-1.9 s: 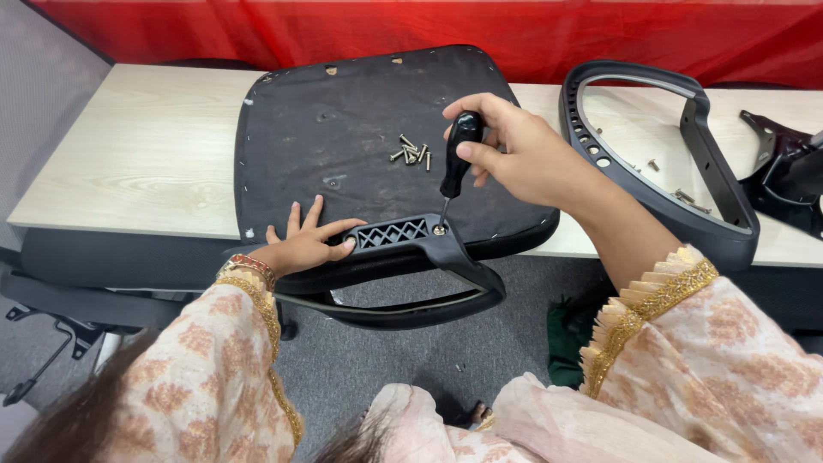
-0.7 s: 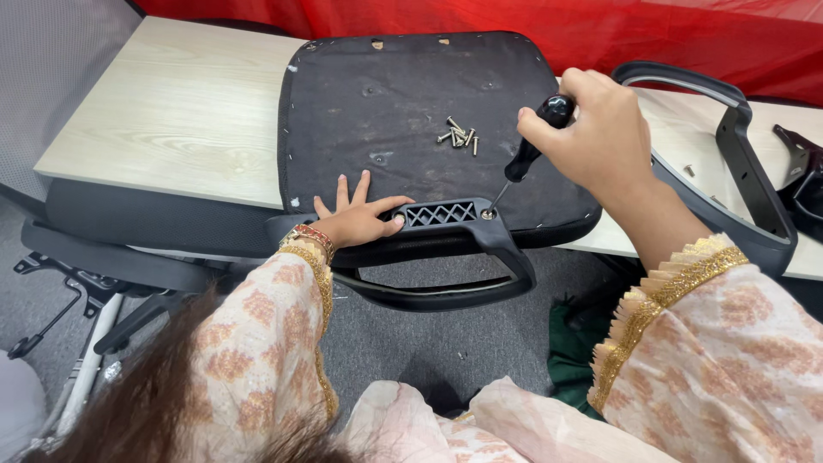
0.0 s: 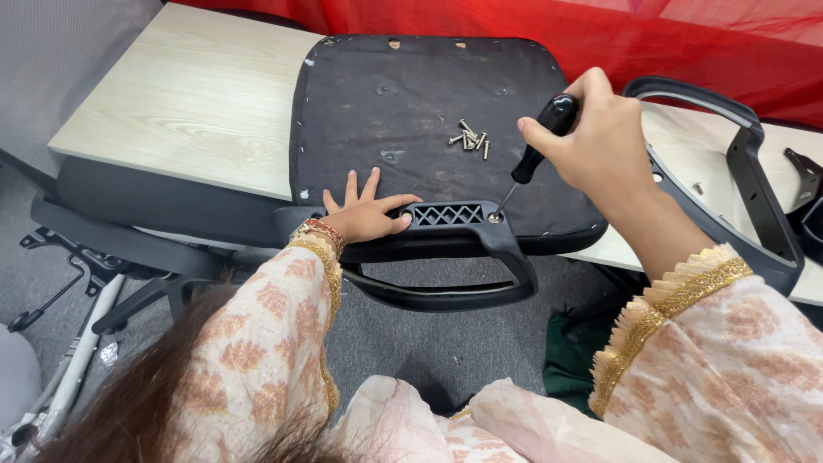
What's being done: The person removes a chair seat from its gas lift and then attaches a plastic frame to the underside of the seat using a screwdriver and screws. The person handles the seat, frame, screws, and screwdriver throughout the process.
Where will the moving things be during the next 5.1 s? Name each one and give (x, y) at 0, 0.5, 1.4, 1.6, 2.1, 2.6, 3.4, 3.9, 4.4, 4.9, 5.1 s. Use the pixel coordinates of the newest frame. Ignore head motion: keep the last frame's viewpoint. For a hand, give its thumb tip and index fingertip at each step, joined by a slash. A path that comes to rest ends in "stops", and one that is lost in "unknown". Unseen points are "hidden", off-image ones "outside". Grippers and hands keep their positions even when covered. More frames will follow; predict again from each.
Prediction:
black-handled screwdriver: (532, 154) (532, 151) (541, 149) (552, 151) (544, 146) (556, 148) (543, 160) (537, 163) (540, 158) (539, 156) (546, 155)
left hand: (413, 222)/(418, 203) (414, 220)/(418, 201) (518, 206)/(501, 126) (555, 175)/(555, 159) (550, 180)/(546, 194) (555, 185)/(550, 199) (525, 212)/(525, 212) (514, 207)/(517, 217) stops
right hand: (525, 123)/(569, 106) (543, 129)/(543, 101) (536, 131)/(575, 98) (554, 133)/(591, 94) outside/(819, 39) (674, 139)/(728, 66) (566, 39)/(567, 60) (532, 68)/(517, 90) (599, 25)/(586, 54) (544, 49)/(528, 54) (577, 37)/(568, 42)

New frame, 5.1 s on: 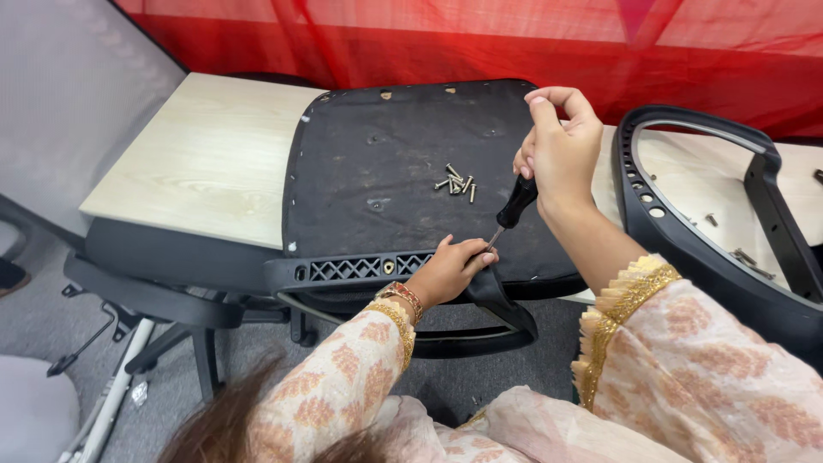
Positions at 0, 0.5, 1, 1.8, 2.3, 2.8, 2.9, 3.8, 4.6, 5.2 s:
black-handled screwdriver: (516, 203) (515, 212) (511, 210) (506, 209) (501, 211) (505, 212) (504, 213) (511, 209) (507, 215) (506, 220)
right hand: (530, 99)/(523, 103) (514, 129)/(508, 124) (506, 135)/(491, 120) (501, 184)/(505, 133) (509, 190)/(498, 140) (499, 194)/(500, 132) (506, 197)/(490, 136) (515, 183)/(529, 139) (505, 190)/(514, 171) (477, 146)/(481, 151)

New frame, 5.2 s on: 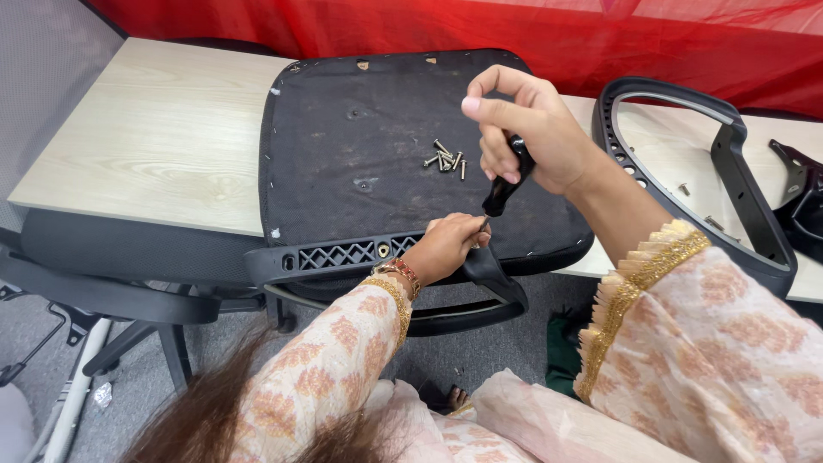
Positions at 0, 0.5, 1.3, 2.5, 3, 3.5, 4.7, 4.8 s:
right hand: (474, 106)/(477, 113) (551, 66)/(548, 90) (557, 64)/(544, 96) (512, 126)/(518, 101) (488, 142)/(481, 122) (482, 150)/(517, 109) (499, 113)/(494, 98) (498, 99)/(484, 104)

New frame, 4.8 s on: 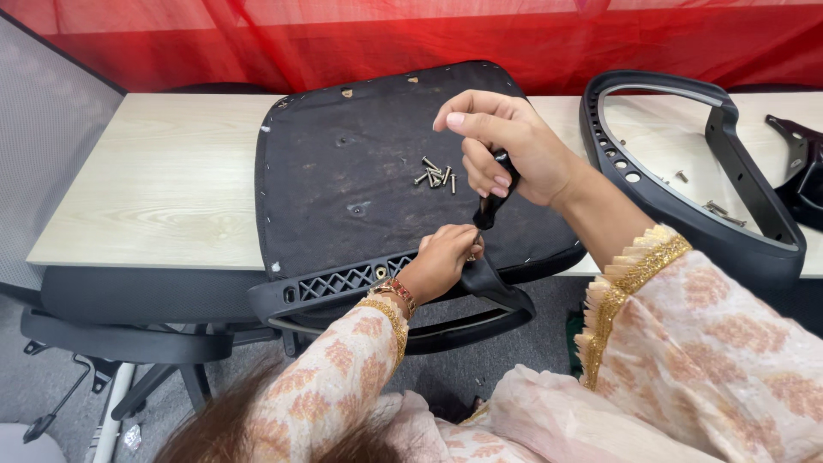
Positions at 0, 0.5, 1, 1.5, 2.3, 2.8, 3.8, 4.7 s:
black-handled screwdriver: (491, 201) (489, 204) (491, 205) (483, 199) (493, 205) (493, 191) (486, 177) (472, 182)
silver screw: hidden hidden hidden (470, 258) hidden hidden (460, 250) (450, 249)
left hand: (473, 251)/(476, 254) (472, 253)/(475, 257) (472, 250)/(475, 257) (471, 251)/(475, 256) (482, 257)/(473, 249) (484, 255)/(472, 253) (482, 271)/(471, 211) (477, 261)/(473, 236)
right hand: (460, 119)/(449, 124) (489, 88)/(495, 98) (461, 123)/(449, 113) (478, 113)/(480, 97) (445, 137)/(439, 130) (474, 102)/(475, 95) (480, 158)/(478, 138) (472, 157)/(474, 122)

